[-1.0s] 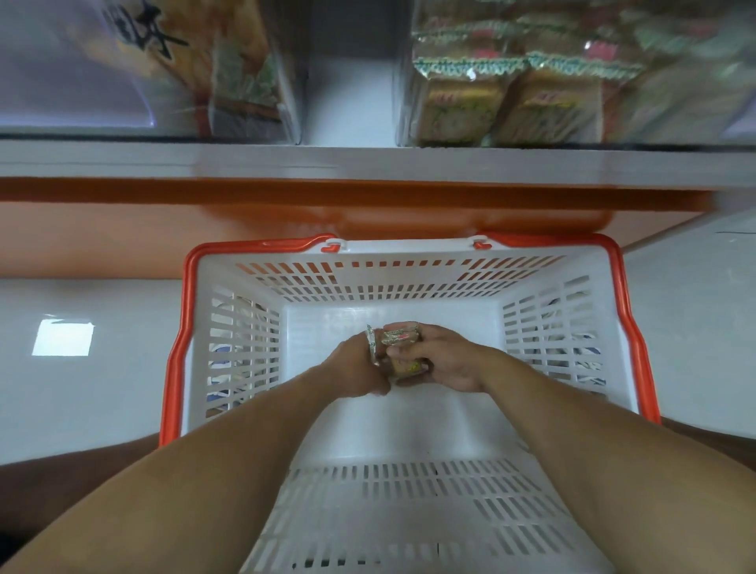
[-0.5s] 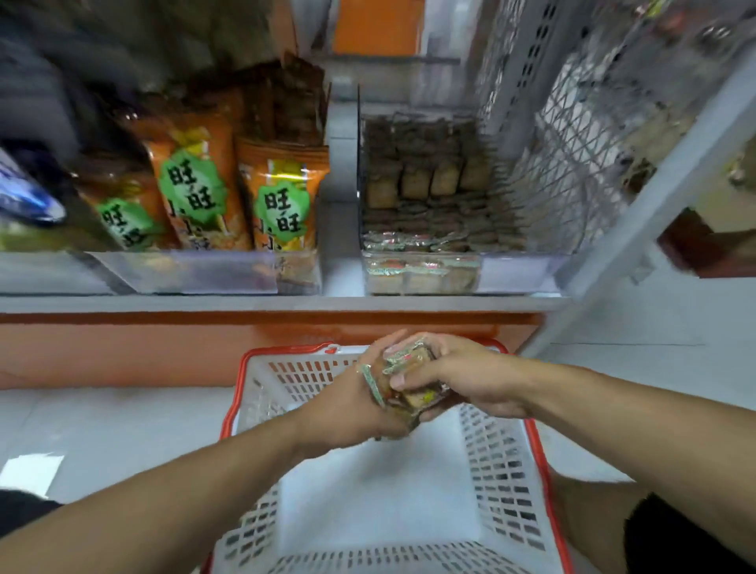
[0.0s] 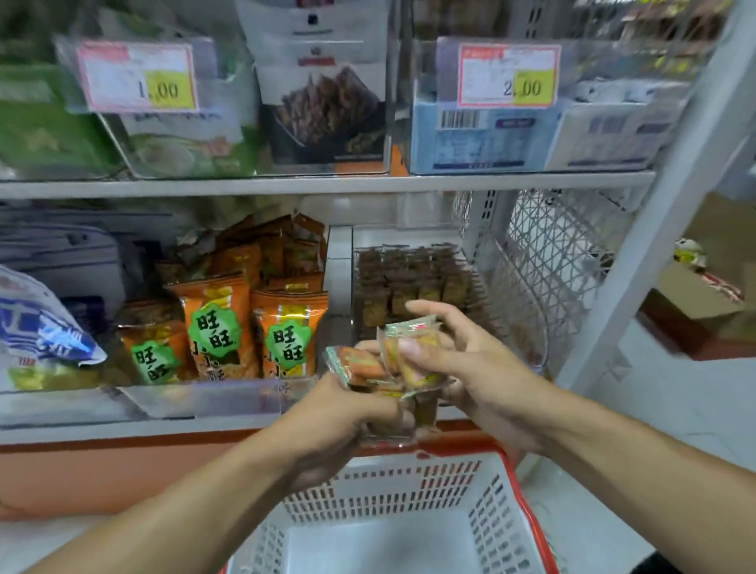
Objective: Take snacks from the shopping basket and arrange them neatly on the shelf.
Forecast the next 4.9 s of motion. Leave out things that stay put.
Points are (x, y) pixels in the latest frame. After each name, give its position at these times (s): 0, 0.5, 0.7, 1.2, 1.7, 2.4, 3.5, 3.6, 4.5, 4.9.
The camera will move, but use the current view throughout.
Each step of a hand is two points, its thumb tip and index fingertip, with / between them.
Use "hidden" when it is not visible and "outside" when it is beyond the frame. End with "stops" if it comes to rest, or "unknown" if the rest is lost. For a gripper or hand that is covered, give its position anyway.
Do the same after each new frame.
bunch of small wrapped biscuit packets: (378, 391) (388, 381) (378, 373) (376, 378) (387, 392) (388, 395) (392, 398) (391, 397) (378, 387) (373, 377)
small wrapped biscuit packet: (413, 353) (418, 312) (416, 319) (424, 330) (407, 310) (405, 316) (464, 281) (464, 287) (441, 297) hidden
small wrapped biscuit packet: hidden hidden hidden hidden hidden hidden hidden hidden (370, 344) (405, 306)
left hand: (411, 427)/(424, 368) (413, 416)/(411, 351) (405, 417)/(405, 344) (398, 428)/(408, 345) (407, 440)/(412, 363) (406, 446)/(415, 367) (412, 447)/(418, 372) (412, 446)/(417, 371) (401, 408)/(406, 355) (392, 404)/(384, 337)
right hand: (403, 345)/(399, 311) (418, 303)/(407, 294) (416, 318)/(399, 303) (415, 350)/(416, 322) (391, 334)/(409, 292) (395, 336)/(403, 307) (473, 287)/(467, 271) (479, 294)/(475, 280) (363, 341)/(352, 333) (401, 313)/(403, 294)

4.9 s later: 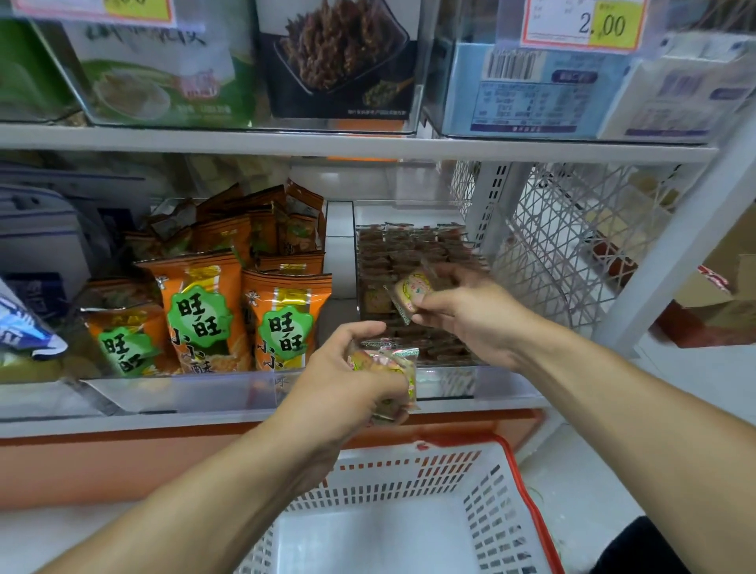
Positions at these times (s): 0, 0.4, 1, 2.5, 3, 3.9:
bunch of small wrapped biscuit packets: (385, 374) (381, 373) (381, 353) (402, 352) (427, 345) (406, 276)
small wrapped biscuit packet: (415, 292) (383, 306) (380, 300) (380, 300) (380, 300) hidden
small wrapped biscuit packet: hidden hidden hidden (416, 307) (443, 294) (477, 293)
left hand: (407, 405)/(397, 329) (409, 401)/(392, 329) (419, 350)/(384, 315) (410, 296)/(433, 306) (421, 343)/(422, 322) (396, 298)/(408, 285)
right hand: (412, 301)/(413, 279) (386, 310)/(379, 287) (413, 344)/(393, 325) (410, 327)/(407, 304) (462, 288)/(442, 278) (475, 295)/(477, 281)

